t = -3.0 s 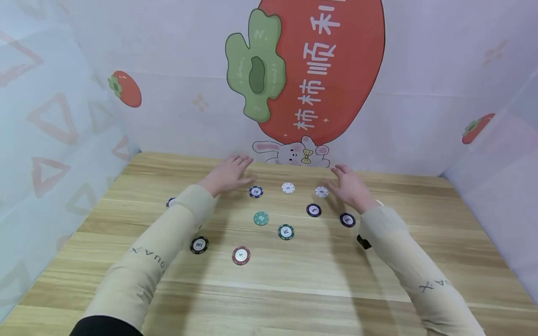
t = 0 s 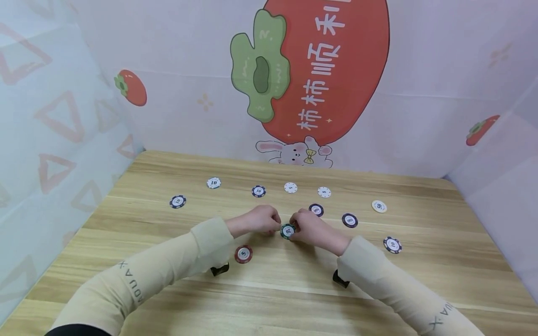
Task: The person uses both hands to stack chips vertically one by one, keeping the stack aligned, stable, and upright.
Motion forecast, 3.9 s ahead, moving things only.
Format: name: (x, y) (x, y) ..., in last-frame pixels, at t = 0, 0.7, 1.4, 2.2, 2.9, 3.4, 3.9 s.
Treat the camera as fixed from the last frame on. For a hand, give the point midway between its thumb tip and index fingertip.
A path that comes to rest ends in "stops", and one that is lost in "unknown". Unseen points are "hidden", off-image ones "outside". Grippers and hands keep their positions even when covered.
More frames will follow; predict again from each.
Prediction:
dark green poker chip with white center: (288, 231) (289, 231) (288, 232) (288, 239) (288, 253) (290, 267) (292, 276)
left hand: (277, 229) (280, 231) (279, 230) (280, 235) (280, 250) (281, 264) (283, 272)
right hand: (286, 232) (285, 234) (284, 234) (285, 234) (287, 250) (290, 262) (292, 269)

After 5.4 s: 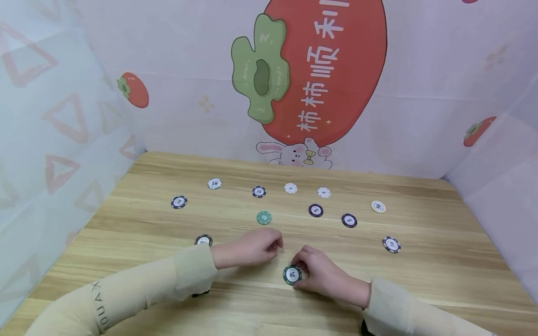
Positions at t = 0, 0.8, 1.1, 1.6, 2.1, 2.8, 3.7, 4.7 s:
red poker chip: hidden (244, 254) (243, 254) (245, 254) (246, 256) (260, 258) (282, 266) (290, 271)
left hand: (274, 253) (246, 258) (245, 258) (246, 257) (248, 254) (259, 254) (276, 260) (283, 267)

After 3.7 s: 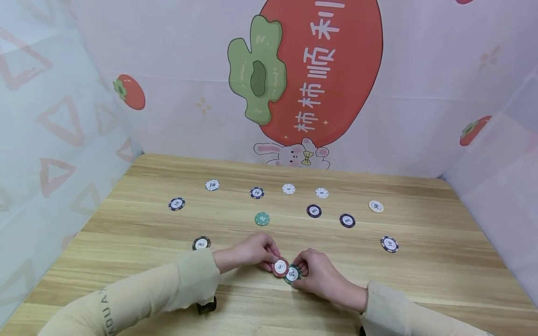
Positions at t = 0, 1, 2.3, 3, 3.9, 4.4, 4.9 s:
red poker chip: (280, 267) (288, 272) stops
left hand: (275, 261) (282, 268) (285, 268) (286, 269) (275, 257) (272, 230) (265, 221)

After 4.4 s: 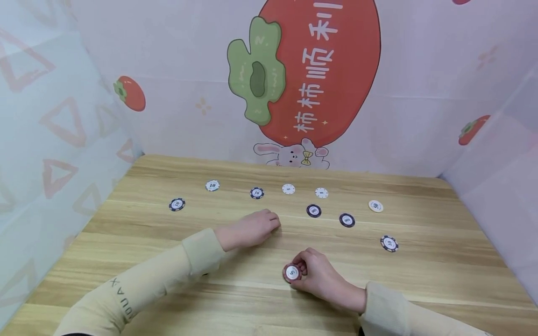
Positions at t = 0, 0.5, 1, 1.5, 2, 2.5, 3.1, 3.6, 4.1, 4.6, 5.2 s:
teal poker chip: (263, 218) (263, 218) (267, 221) (266, 221) (265, 221) (262, 226) (261, 230) (265, 242) (273, 254) (280, 260) (285, 268)
left hand: (272, 230) (265, 221) (264, 220) (264, 221) (262, 221) (260, 223) (260, 229) (266, 240) (271, 249) (275, 254) (279, 262)

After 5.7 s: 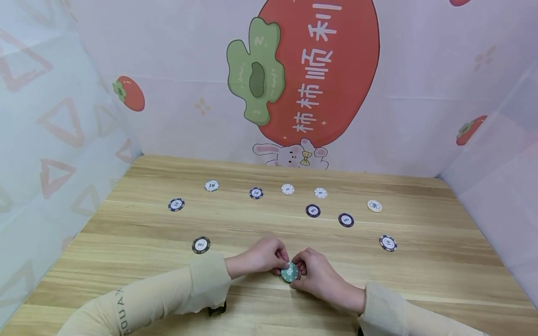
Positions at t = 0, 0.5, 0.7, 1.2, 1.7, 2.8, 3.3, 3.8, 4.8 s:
left hand: (284, 268) (285, 267) (285, 268) (285, 268) (286, 268) (265, 262) (247, 246) (226, 242) (199, 248)

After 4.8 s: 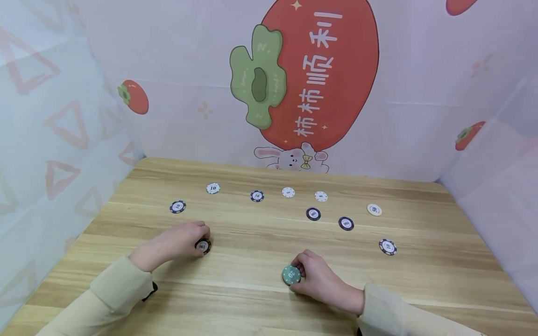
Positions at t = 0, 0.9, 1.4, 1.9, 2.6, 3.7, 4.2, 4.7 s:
black poker chip: (203, 246) (205, 245) (224, 246) (245, 251) (267, 258) (282, 268) (286, 270) (290, 273)
left hand: (200, 250) (204, 246) (222, 248) (245, 253) (263, 255) (275, 264) (277, 266) (281, 270)

